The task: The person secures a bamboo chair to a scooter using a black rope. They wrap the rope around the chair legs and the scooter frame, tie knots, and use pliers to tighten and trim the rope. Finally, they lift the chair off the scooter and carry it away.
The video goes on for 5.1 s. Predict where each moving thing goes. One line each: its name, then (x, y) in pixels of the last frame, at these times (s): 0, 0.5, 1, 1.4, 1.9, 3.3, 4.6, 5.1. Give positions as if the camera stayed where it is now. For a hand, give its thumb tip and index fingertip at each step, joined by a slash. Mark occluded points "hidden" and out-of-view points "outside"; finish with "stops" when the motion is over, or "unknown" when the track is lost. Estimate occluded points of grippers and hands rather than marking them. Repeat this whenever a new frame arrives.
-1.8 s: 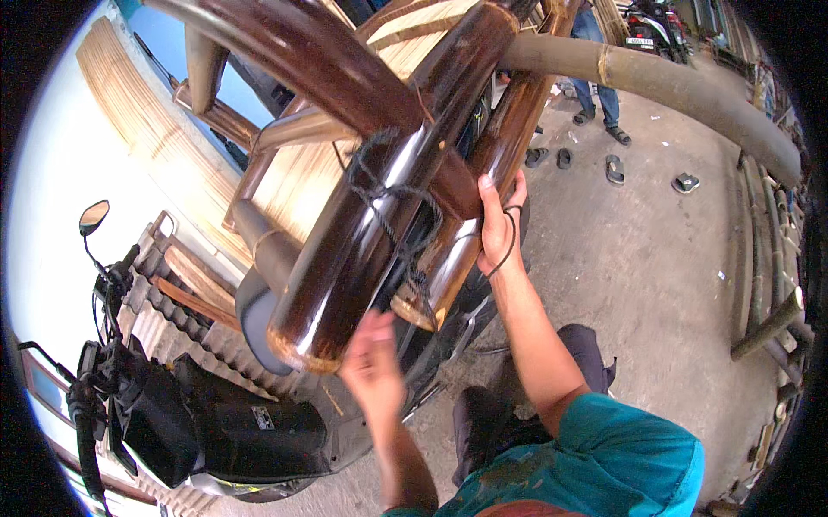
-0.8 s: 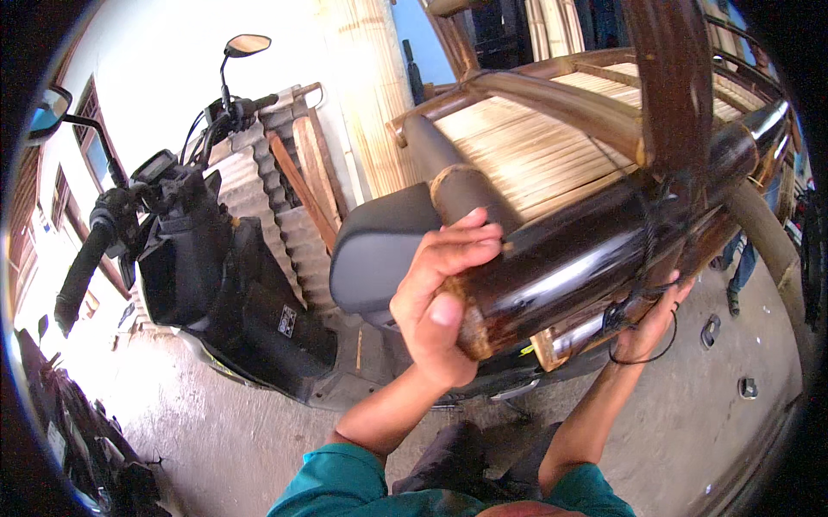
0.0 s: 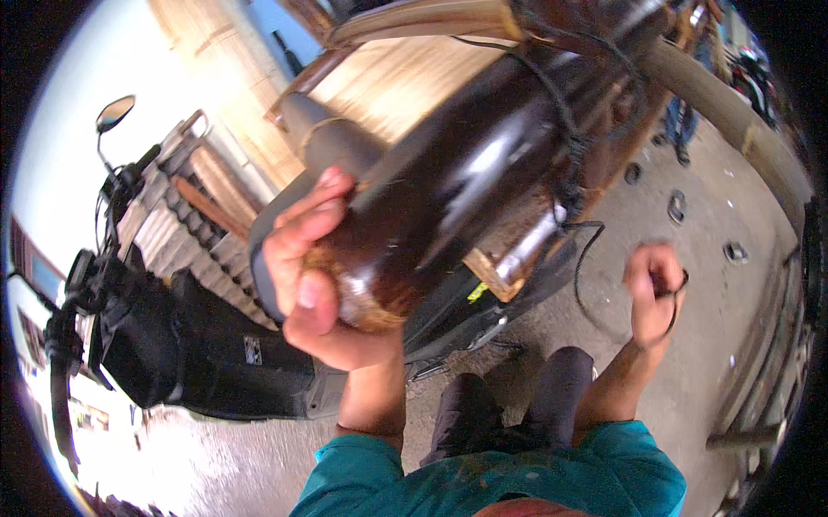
black rope: (573, 200) (524, 202) (545, 191) (511, 214) (512, 262) (549, 228) (581, 271) (571, 257)
bamboo chair: (479, 90) (468, 96) (472, 90) (497, 72) (493, 105) (473, 116) stops
left hand: (297, 305)/(325, 214) (280, 291)/(303, 200) (264, 283)/(293, 183) (261, 299)/(292, 207) (315, 339)/(332, 252) (521, 316)/(501, 307) (533, 316)/(536, 319) (532, 330)/(534, 332)
right hand: (637, 267)/(635, 258) (520, 400)/(539, 384) (737, 432)/(715, 437) (572, 374)/(566, 379) (535, 332)/(535, 344) (514, 330)/(513, 336) (554, 353)/(549, 349) (638, 366)/(646, 362)

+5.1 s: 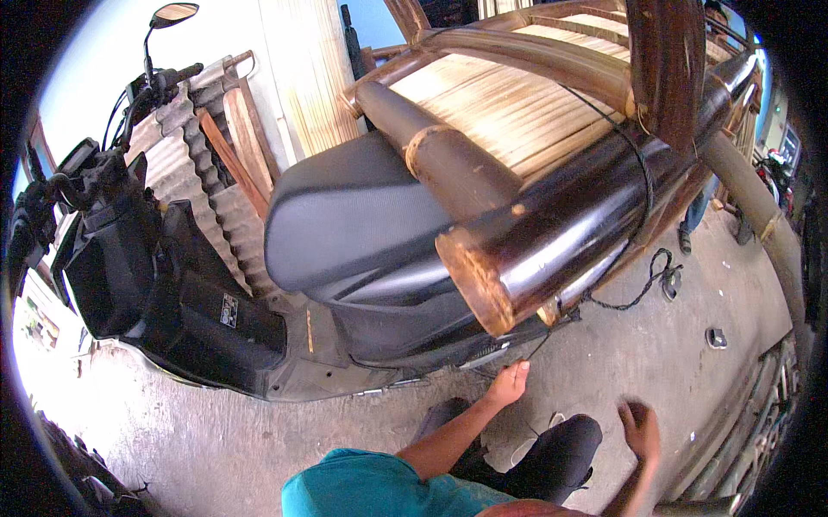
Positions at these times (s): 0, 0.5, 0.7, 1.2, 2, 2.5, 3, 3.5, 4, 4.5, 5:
black rope: (578, 304) (574, 301) (564, 296) (546, 289) (557, 298) (621, 315) (526, 324) (521, 330) (534, 297) (524, 301) (523, 298)
left hand: (525, 364)/(524, 367) (507, 382)/(506, 380) (516, 363)/(514, 357) (529, 335)/(533, 348) (526, 350)/(535, 350) (515, 367)/(511, 372) (505, 362)/(509, 368) (506, 368)/(503, 376) (500, 384)/(499, 386) (485, 387)/(487, 382) (507, 348)/(516, 361)
right hand: (617, 420)/(624, 418) (538, 345)/(536, 359) (532, 346)/(524, 354) (504, 406)/(498, 424) (510, 366)/(511, 352) (493, 374)/(495, 376) (487, 369)/(490, 361) (482, 380)/(485, 379) (566, 418)/(564, 416) (504, 349)/(498, 357) (499, 394)/(492, 399)

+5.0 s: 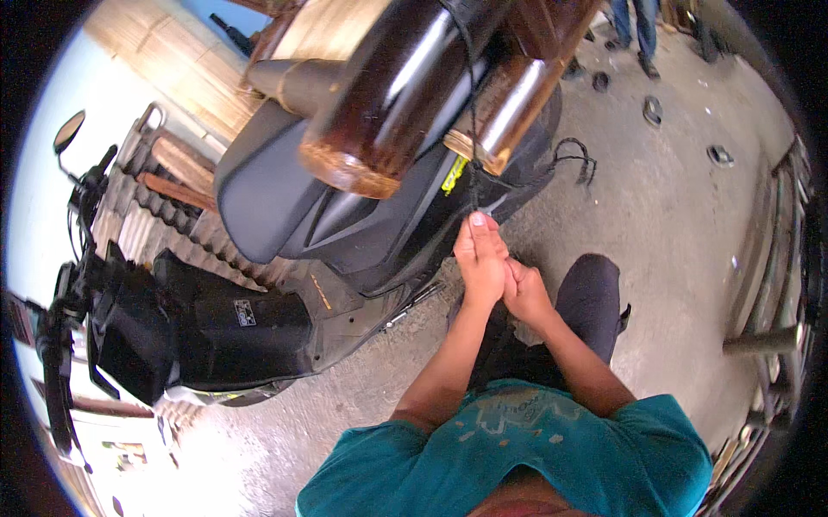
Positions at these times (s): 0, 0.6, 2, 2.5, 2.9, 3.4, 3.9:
black rope: (475, 165) (467, 197) (432, 226) (533, 238) (511, 231) (451, 186) (407, 198)
left hand: (478, 218)/(495, 227) (473, 226)/(489, 239) (471, 255)/(476, 259) (494, 275)/(487, 270) (486, 273)/(487, 276) (497, 241)/(495, 237) (468, 228)/(457, 209)
right hand: (501, 267)/(498, 276) (496, 279)/(495, 268) (467, 279)/(468, 263) (472, 278)/(473, 263) (467, 276)/(468, 267) (507, 252)/(506, 253) (484, 219)/(482, 227)

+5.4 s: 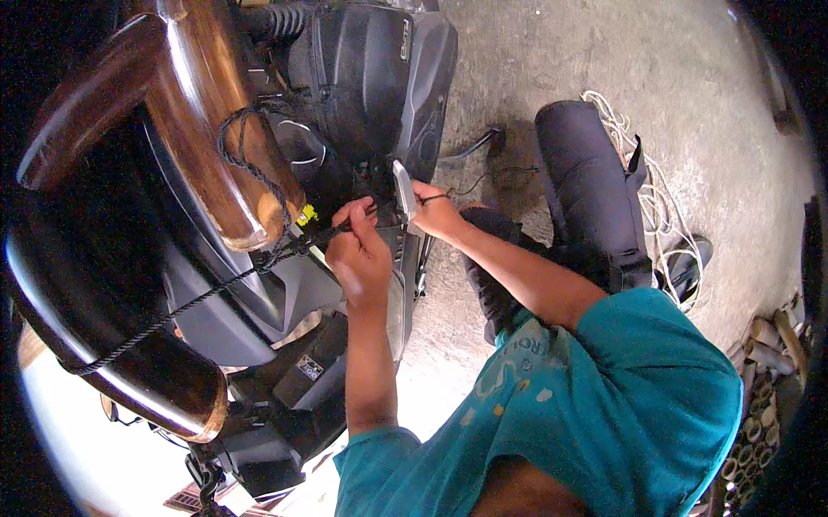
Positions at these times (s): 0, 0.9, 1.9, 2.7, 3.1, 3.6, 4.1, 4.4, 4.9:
black rope: (298, 246) (254, 290) (269, 279) (283, 306) (290, 252) (296, 251) (298, 220) (323, 236) (287, 266)
left hand: (358, 210)/(370, 214) (397, 228)/(395, 213) (383, 208)/(370, 206) (410, 258)/(395, 247) (382, 226)/(373, 224) (389, 230)/(379, 226) (384, 251)/(368, 235) (367, 265)/(355, 245) (353, 257)/(335, 243)
right hand: (404, 199)/(404, 204) (397, 197)/(401, 198) (389, 185)/(403, 188) (398, 204)/(396, 214) (397, 215)/(395, 217) (413, 178)/(418, 179) (476, 189)/(488, 191) (479, 258)/(478, 260) (426, 182)/(417, 178)

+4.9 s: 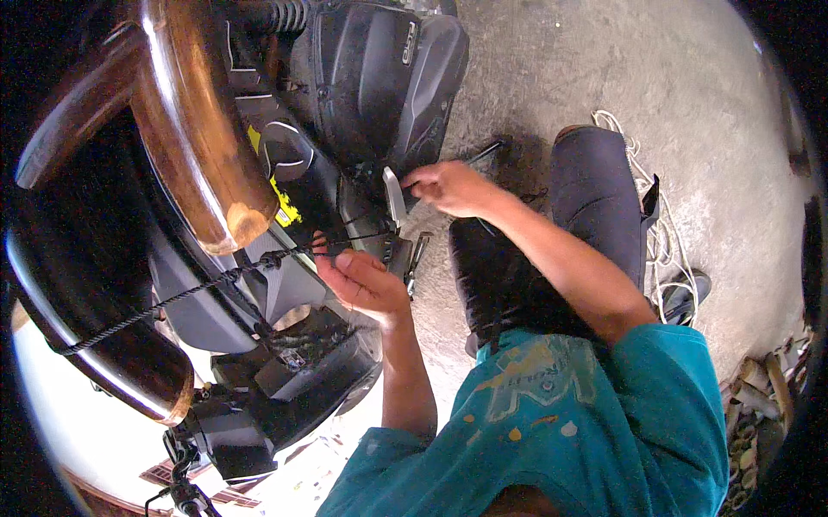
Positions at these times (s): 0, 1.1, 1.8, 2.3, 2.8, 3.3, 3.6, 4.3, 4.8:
black rope: (274, 258) (253, 287) (246, 288) (239, 293) (237, 289) (233, 294) (239, 301) (246, 312) (245, 324)
left hand: (339, 257)/(324, 241) (315, 256)/(305, 239) (268, 251)/(285, 252) (285, 254)/(299, 240) (276, 263)/(284, 249) (290, 248)/(305, 249) (301, 254)/(321, 264) (307, 254)/(331, 261) (307, 266)/(337, 271)
right hand: (423, 188)/(416, 183) (401, 208)/(386, 199) (398, 205)/(385, 200) (403, 197)/(396, 195) (398, 202)/(385, 194) (395, 201)/(389, 193) (400, 203)/(396, 195) (398, 205)/(393, 196) (388, 209)/(380, 206)

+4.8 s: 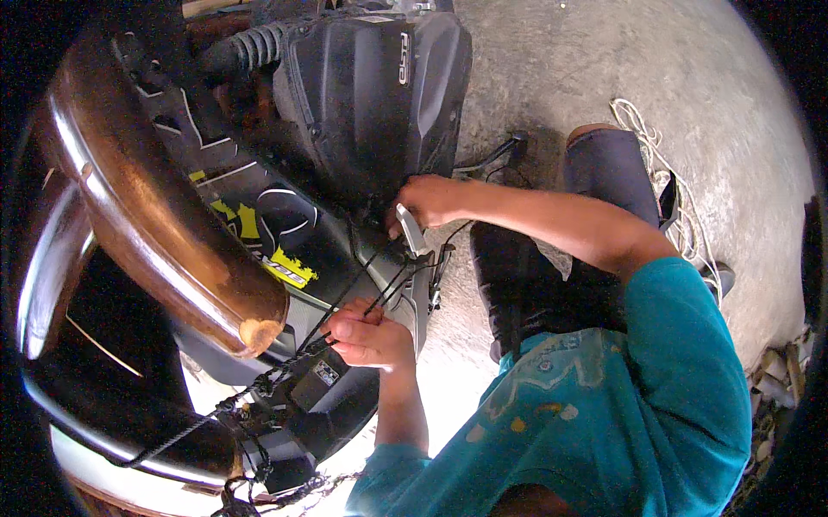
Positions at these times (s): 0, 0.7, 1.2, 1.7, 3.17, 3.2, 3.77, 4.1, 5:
black rope: (278, 372) (287, 345) (313, 279) (306, 277) (276, 254) (281, 252) (280, 253) (290, 245) (311, 215)
bamboo chair: (78, 258) (78, 258) (78, 258) (78, 258) (77, 289) (76, 288) (61, 298) (53, 286) (71, 301)
left hand: (329, 325)/(359, 319) (346, 323)/(357, 310) (422, 288)/(401, 284) (432, 320)/(420, 306) (152, 335)/(155, 308) (151, 335)/(154, 307) (151, 343)/(154, 316) stops
right hand: (405, 232)/(397, 228) (446, 229)/(445, 224) (330, 366)/(327, 346) (335, 332)/(319, 299) (304, 274)/(313, 267) (303, 274)/(313, 266) (299, 260)/(307, 259) (310, 246)/(309, 251) (327, 230)/(327, 239)

